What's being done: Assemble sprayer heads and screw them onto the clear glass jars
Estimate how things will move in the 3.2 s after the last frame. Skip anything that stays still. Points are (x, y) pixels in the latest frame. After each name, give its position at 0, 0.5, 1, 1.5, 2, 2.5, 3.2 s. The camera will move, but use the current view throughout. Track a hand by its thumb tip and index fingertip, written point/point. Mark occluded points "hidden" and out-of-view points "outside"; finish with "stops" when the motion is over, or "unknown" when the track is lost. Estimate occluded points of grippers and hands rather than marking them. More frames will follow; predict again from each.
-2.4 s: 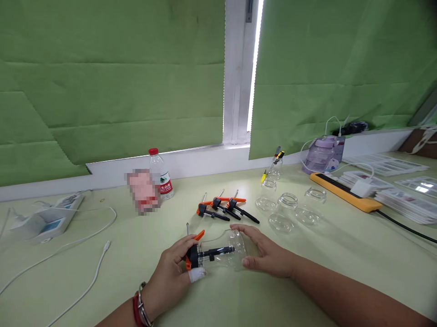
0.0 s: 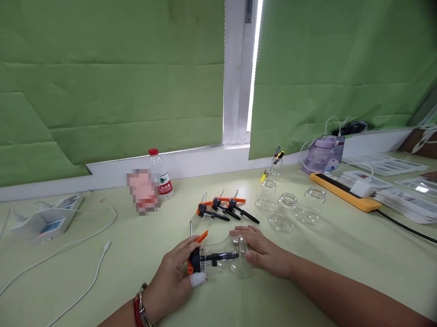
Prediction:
right hand: (242, 254)/(227, 241) (243, 265)/(232, 230) (243, 271)/(234, 223) (243, 264)/(231, 231) stops

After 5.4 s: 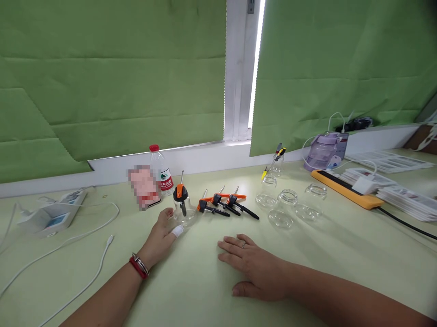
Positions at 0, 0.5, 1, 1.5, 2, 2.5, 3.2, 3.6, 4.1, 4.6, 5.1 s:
black and orange sprayer head: (205, 206) (205, 206) (205, 206) (205, 206) (203, 207) (202, 219) (201, 264) (200, 269) (199, 269) (197, 265) (196, 265)
clear glass jar: (283, 210) (283, 210) (283, 210) (283, 210) (283, 210) (283, 210) (283, 210) (283, 210) (282, 214) (250, 236) (247, 235)
left hand: (182, 225)/(176, 210) (192, 234)/(193, 214) (192, 234)/(193, 211) (191, 234)/(192, 211) (190, 235)/(190, 215) (188, 235)/(188, 217) (200, 288)/(210, 237) (202, 299)/(214, 253) (201, 300)/(212, 254) (202, 286)/(202, 263) (201, 285)/(200, 263)

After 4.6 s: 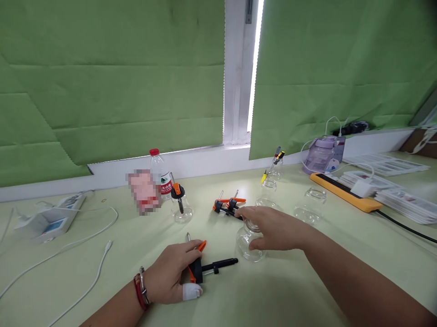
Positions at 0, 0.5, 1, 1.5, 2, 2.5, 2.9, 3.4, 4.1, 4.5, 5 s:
clear glass jar: (251, 240) (248, 239) (248, 244) (252, 238) (263, 239) (265, 243) (261, 242) (252, 248) (240, 255) (234, 261) (234, 262)
left hand: (203, 292)/(203, 268) (202, 291)/(201, 268) (203, 289)/(202, 265) (203, 285)/(204, 260) (203, 284)/(202, 260) (203, 283)/(202, 262) (203, 282)/(201, 263) (204, 283)/(200, 265) (209, 288)/(205, 263) (213, 292)/(208, 259) (216, 291)/(204, 263)
right hand: (252, 248)/(237, 219) (249, 250)/(241, 219) (262, 275)/(239, 232) (267, 262)/(247, 225) (283, 256)/(258, 223) (282, 251)/(260, 223) (278, 252)/(259, 225) (269, 260)/(251, 231) (261, 272)/(244, 236) (251, 282)/(236, 243) (250, 283)/(235, 243)

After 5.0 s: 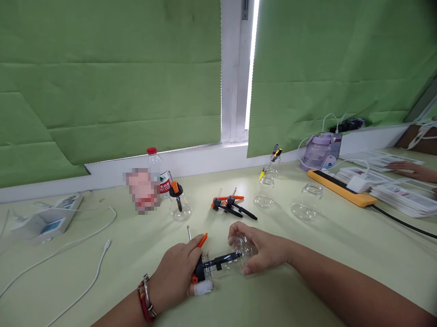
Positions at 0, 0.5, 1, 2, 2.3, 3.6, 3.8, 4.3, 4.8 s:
black and orange sprayer head: (201, 269) (201, 271) (203, 274) (201, 272) (201, 271) (200, 270) (201, 272) (198, 263) (197, 258)
clear glass jar: (231, 258) (232, 259) (235, 261) (233, 259) (233, 260) (231, 259) (233, 263) (229, 255) (227, 247)
left hand: (214, 286)/(203, 260) (213, 288)/(202, 262) (214, 290)/(203, 266) (211, 287)/(203, 263) (211, 286)/(203, 263) (210, 284)/(202, 262) (210, 287)/(202, 264) (206, 274)/(203, 255) unknown
right hand: (247, 278)/(233, 240) (248, 277)/(233, 241) (240, 246)/(232, 244) (244, 249)/(235, 243) (240, 238)/(234, 246) (242, 241)/(234, 242) (239, 232)/(233, 244) (252, 273)/(233, 232) (248, 269)/(233, 228)

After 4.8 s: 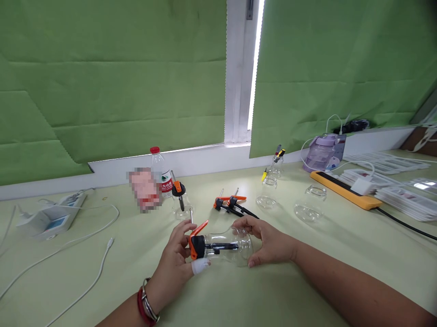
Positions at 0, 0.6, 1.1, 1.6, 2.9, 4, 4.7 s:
right hand: (251, 270)/(236, 228) (250, 254)/(235, 239) (252, 259)/(233, 221) (248, 253)/(232, 235) (245, 238)/(231, 237) (245, 239)/(230, 241) (245, 231)/(233, 239)

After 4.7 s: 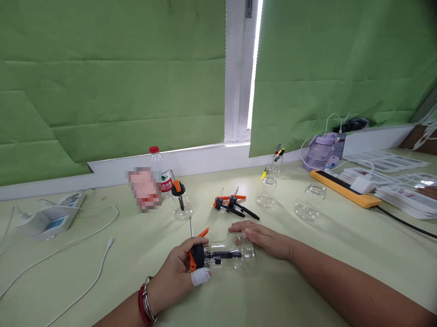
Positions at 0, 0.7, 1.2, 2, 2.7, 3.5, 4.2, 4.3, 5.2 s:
right hand: (245, 231)/(233, 239) (250, 262)/(232, 230) (247, 245)/(232, 242) (245, 246)/(232, 244) (245, 251)/(230, 236) (250, 266)/(230, 232) (252, 275)/(230, 231) (254, 276)/(231, 237) (251, 269)/(232, 228)

